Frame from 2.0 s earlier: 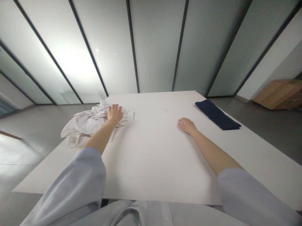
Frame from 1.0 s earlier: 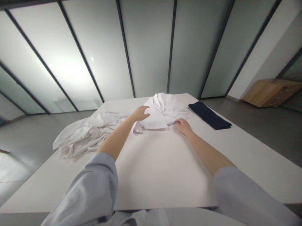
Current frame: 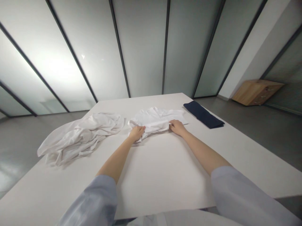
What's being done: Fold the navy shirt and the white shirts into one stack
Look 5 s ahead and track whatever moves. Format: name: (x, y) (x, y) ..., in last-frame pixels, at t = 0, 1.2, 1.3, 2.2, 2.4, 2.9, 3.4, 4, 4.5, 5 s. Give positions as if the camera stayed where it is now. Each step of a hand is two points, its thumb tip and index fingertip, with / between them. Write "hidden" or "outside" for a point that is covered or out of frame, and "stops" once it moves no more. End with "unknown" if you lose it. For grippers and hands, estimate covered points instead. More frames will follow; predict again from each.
white button-up shirt: (155, 121) (153, 126) (153, 126) (150, 133) (152, 132) (149, 127) (150, 127) (152, 126) (153, 127) (152, 130)
left hand: (145, 127)/(142, 134) (143, 135)/(146, 132) (144, 134)/(145, 130) (129, 124)/(129, 122) (142, 128)/(142, 128) (146, 133)/(143, 127) (132, 130)/(128, 126) (152, 132)/(156, 128) (147, 132)/(147, 124) (143, 125)/(142, 116)
right hand: (170, 125)/(167, 125) (162, 138)/(157, 127) (160, 137)/(159, 130) (152, 133)/(149, 130) (158, 132)/(157, 126) (152, 132)/(151, 129) (167, 122)/(170, 116) (166, 125)/(168, 124) (168, 124)/(167, 125) (143, 123)/(140, 124)

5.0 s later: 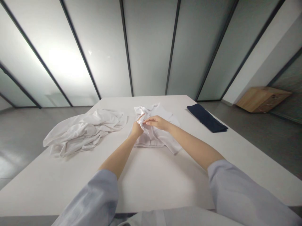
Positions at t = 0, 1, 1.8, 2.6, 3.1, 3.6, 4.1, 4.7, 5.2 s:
left hand: (146, 124)/(145, 115) (92, 116)/(88, 113) (146, 132)/(143, 125) (155, 141)/(158, 138) (134, 126)/(133, 127) (135, 132)/(133, 124) (143, 132)/(141, 132) (135, 130)/(132, 126) unknown
right hand: (146, 122)/(143, 123) (199, 103)/(195, 104) (181, 140)/(178, 141) (164, 129)/(162, 125) (166, 129)/(166, 125) (168, 127)/(168, 122) stops

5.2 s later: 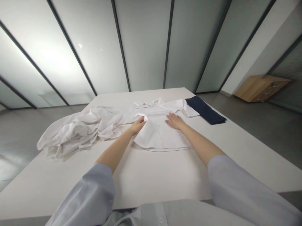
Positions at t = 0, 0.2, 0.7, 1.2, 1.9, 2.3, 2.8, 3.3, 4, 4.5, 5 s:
white button-up shirt: (156, 124) (156, 124) (155, 123) (153, 124) (152, 129) (154, 130) (152, 134) (152, 134) (156, 143) stops
right hand: (166, 121)/(166, 116) (165, 121)/(166, 116) (165, 120)/(166, 116) (165, 121)/(166, 116) (163, 127)/(163, 122) (164, 122)/(165, 118) (165, 127)/(167, 121) (160, 122)/(161, 117) (161, 129)/(160, 127) (156, 117)/(154, 117) (153, 109)/(155, 101)

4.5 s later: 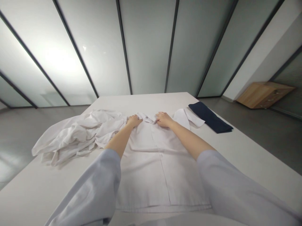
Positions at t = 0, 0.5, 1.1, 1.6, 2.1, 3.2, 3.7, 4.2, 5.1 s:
white button-up shirt: (156, 152) (156, 151) (156, 150) (157, 148) (155, 146) (156, 144) (156, 145) (155, 144) (153, 144)
left hand: (141, 120)/(137, 118) (141, 114)/(139, 108) (145, 125)/(142, 120) (150, 128)/(147, 123) (149, 127)/(146, 121) (148, 126)/(144, 121) (147, 124)/(144, 120) (143, 127)/(140, 130) (126, 154)/(131, 138)
right hand: (158, 122)/(156, 122) (156, 114)/(158, 105) (164, 121)/(163, 118) (170, 121)/(171, 119) (163, 125)/(163, 120) (181, 118)/(182, 115) (187, 108)/(183, 103) (165, 127)/(163, 121) (177, 120)/(175, 119)

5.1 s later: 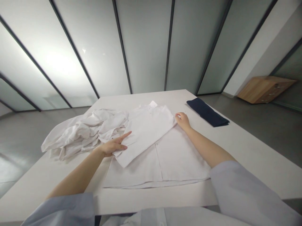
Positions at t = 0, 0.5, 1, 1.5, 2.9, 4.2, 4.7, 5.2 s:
left hand: (127, 148)/(131, 135) (130, 127)/(133, 127) (140, 127)/(139, 122) (140, 128)/(139, 123) (134, 126)/(134, 126) (114, 121)/(111, 120) (120, 121)/(120, 118) (137, 108)/(144, 108)
right hand: (176, 116)/(174, 115) (175, 117)/(174, 116) (175, 117)/(175, 117) (160, 116)/(164, 113) (163, 123)/(163, 121) (163, 124)/(163, 121) (162, 124)/(162, 120) (143, 123)/(143, 125)

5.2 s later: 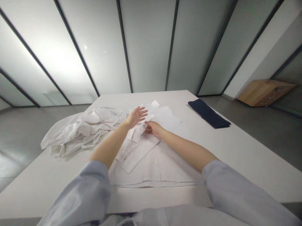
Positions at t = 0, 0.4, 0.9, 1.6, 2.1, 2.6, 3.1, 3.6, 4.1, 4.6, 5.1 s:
white button-up shirt: (152, 141) (152, 141) (153, 140) (153, 141) (153, 140) (153, 140) (154, 141) (155, 144) (154, 147) stops
left hand: (139, 108)/(145, 108) (133, 125)/(134, 118) (126, 120)/(128, 118) (126, 123)/(127, 119) (140, 123)/(136, 121) (145, 125)/(142, 120) (145, 126)/(142, 120) (142, 127)/(141, 123) (141, 128)/(140, 124) stops
right hand: (145, 123)/(144, 124) (164, 117)/(159, 120) (175, 133)/(173, 131) (184, 129)/(181, 129) (187, 141)/(182, 141) (167, 126)/(166, 122) (166, 128)/(167, 122) (167, 129)/(168, 124) (167, 130)/(168, 125) (170, 118)/(171, 119) (174, 114)/(175, 116)

